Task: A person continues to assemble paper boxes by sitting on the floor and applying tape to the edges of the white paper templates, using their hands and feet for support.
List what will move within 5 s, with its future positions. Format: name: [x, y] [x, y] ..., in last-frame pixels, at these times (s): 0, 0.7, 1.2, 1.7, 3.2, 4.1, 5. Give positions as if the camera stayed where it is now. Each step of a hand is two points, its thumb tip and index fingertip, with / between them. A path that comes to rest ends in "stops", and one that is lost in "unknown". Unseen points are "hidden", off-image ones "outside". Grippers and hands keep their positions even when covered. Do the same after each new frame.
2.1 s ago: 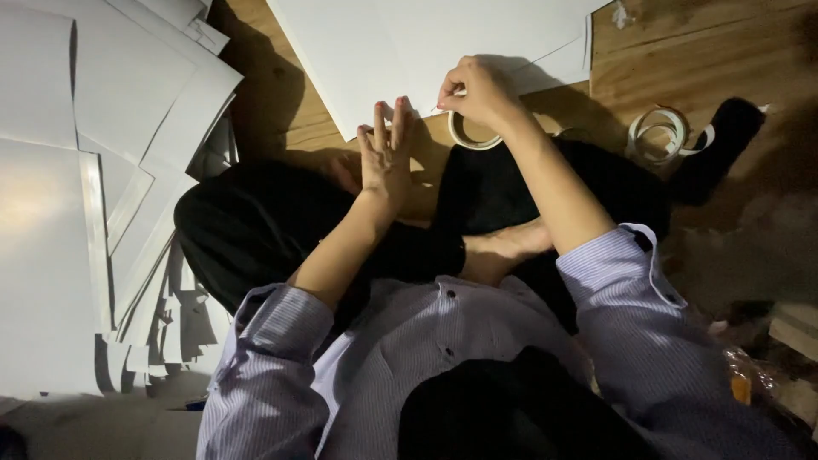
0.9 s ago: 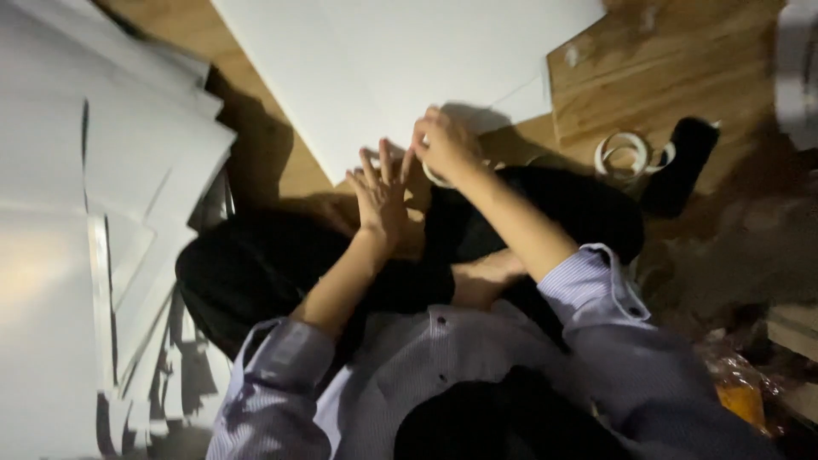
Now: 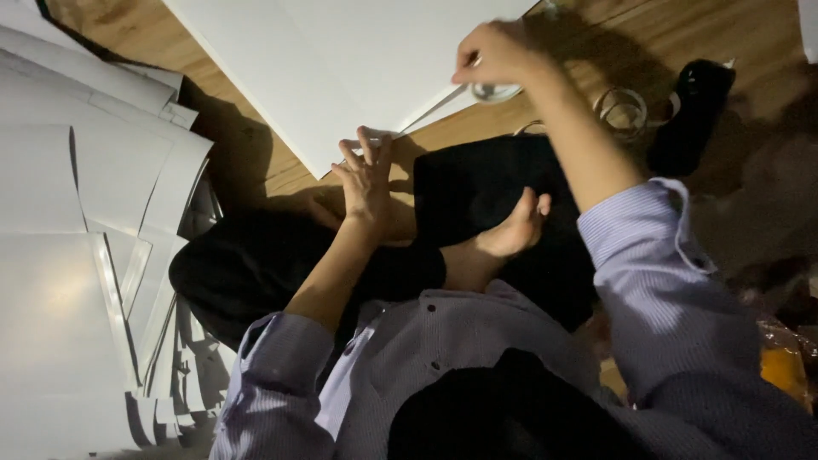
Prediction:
white tape roll: [495, 84] [552, 37] [552, 41] [552, 39] [530, 70] [510, 149] [504, 159]
left hand: [383, 188]/[387, 137] [384, 180]/[387, 135] [386, 179]/[387, 134] [380, 178]/[387, 135] [484, 110]/[471, 61] [459, 146]/[423, 96] [169, 65]/[187, 61]
right hand: [455, 84]/[459, 79] [516, 30]/[517, 32] [531, 28]/[528, 26] [523, 23]/[516, 30] [469, 56]/[484, 64] [443, 120]/[460, 71] [454, 119]/[483, 65]

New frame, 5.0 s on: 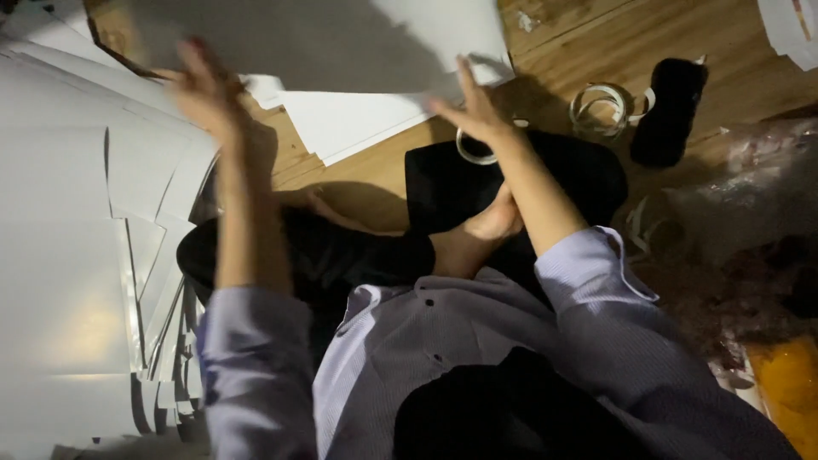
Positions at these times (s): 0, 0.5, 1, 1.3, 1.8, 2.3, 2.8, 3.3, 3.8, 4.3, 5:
white tape roll: [481, 141] [385, 142] [347, 157] [340, 162] [335, 161] [346, 151] [373, 140] [405, 130] stops
white paper box template: [320, 41] [187, 190] [102, 286] [91, 274] stops
right hand: [431, 102]/[457, 57] [349, 129]/[351, 130] [307, 139]/[312, 143] [308, 143]/[309, 151] [308, 140]/[310, 148] [310, 141]/[315, 139] [320, 130]/[330, 100] [369, 111]/[374, 109] [372, 111]/[376, 108] stops

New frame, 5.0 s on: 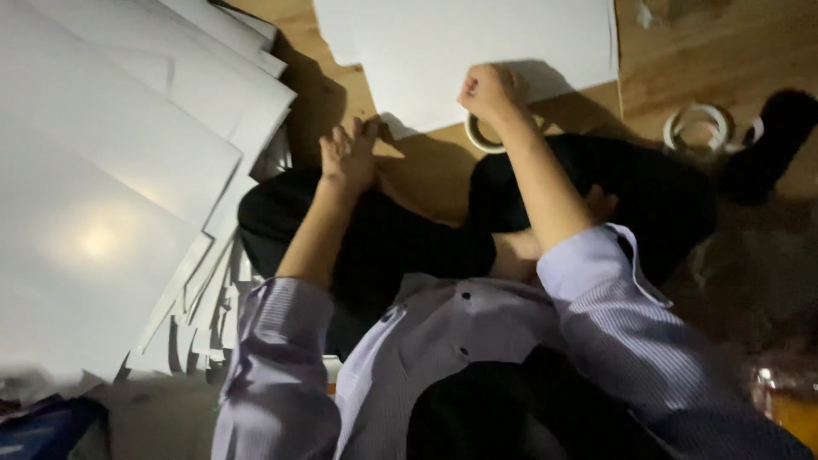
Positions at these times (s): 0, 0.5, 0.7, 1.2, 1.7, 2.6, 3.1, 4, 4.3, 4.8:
white tape roll: [491, 129] [492, 139] [487, 149] [604, 113] [659, 89] [649, 99] stops
left hand: [369, 155]/[373, 121] [452, 125]/[449, 94] [457, 138]/[452, 101] [448, 142]/[456, 99] [471, 138]/[459, 98] [473, 139]/[462, 98] [472, 141]/[462, 98] [535, 138]/[503, 92] [445, 136]/[439, 125] [594, 124]/[611, 77]
right hand: [464, 94]/[468, 100] [458, 98]/[464, 95] [457, 109]/[466, 106] [564, 87]/[574, 89] [625, 64]/[628, 67] [618, 68]/[620, 70] stops

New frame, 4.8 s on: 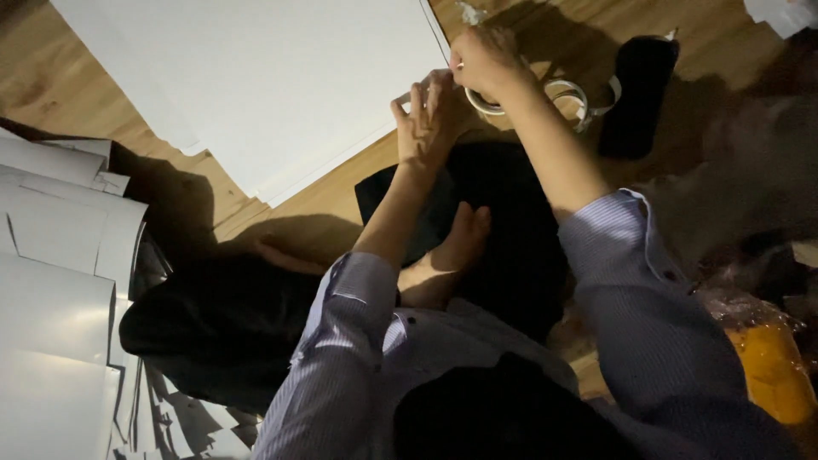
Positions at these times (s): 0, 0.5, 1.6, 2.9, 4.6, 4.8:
white tape roll: [491, 91] [462, 122] [444, 165] [295, 231] [342, 197] [320, 214]
white paper box template: [281, 77] [281, 77] [281, 77] [217, 166] [26, 394] outside
left hand: [457, 126]/[451, 79] [415, 102]/[411, 92] [247, 186]/[227, 175] [244, 198]/[245, 202] outside [41, 391]/[32, 412]
right hand: [456, 73]/[456, 75] [410, 51]/[445, 18] [376, 158]/[407, 88] [243, 235]/[237, 204] [286, 194]/[281, 157] [283, 198]/[293, 200]

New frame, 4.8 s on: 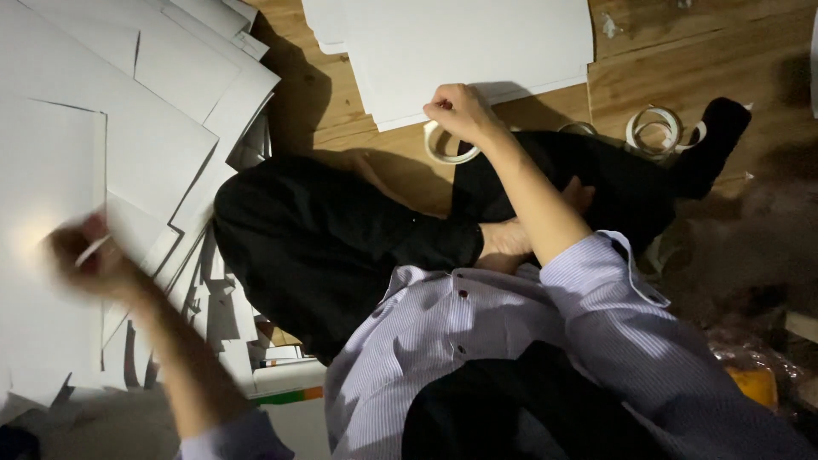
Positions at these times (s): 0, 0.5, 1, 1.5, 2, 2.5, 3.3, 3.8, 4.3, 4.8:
white tape roll: [451, 139] [428, 137] [413, 138] [411, 139] [412, 138] [505, 110] [503, 116] [502, 116] [500, 117] [497, 129]
left hand: [101, 221]/[88, 237] [383, 155]/[382, 147] [394, 175]/[383, 129] [396, 179]/[383, 127] [385, 161]/[389, 116] [383, 164]/[385, 112] [396, 199]/[385, 112] [377, 167]/[383, 114] [378, 160]/[383, 115] [463, 101]/[464, 109]
right hand: [425, 112]/[431, 118] [403, 108]/[407, 110] [390, 103]/[393, 106] [389, 104]/[393, 106] [391, 105]/[395, 106] [464, 92]/[475, 90] [472, 86]/[478, 85] [472, 87]/[480, 86] [476, 87]/[482, 85] [486, 82]/[485, 100]

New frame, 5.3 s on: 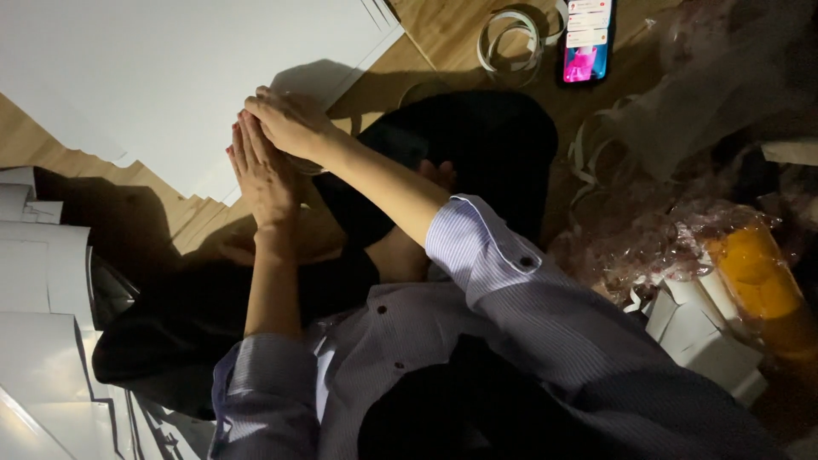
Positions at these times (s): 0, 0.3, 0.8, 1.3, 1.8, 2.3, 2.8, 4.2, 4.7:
white tape roll: [304, 153] [307, 147] [403, 32] [417, 31] [418, 42] [418, 43] [416, 47] [416, 48] outside
left hand: [280, 149]/[250, 117] [310, 159]/[249, 122] [307, 156]/[244, 123] [307, 155]/[245, 120] [306, 157]/[245, 122] [307, 155]/[245, 121] [306, 156]/[244, 121] [386, 64]/[370, 17] [400, 64]/[379, 25]
right hand: [259, 120]/[247, 112] [262, 117]/[248, 84] [352, 29]/[359, 28] [369, 20]/[381, 25] [371, 24]/[373, 24] [376, 19]/[375, 24] [371, 23]/[371, 23] [377, 12]/[377, 14] [372, 17]/outside

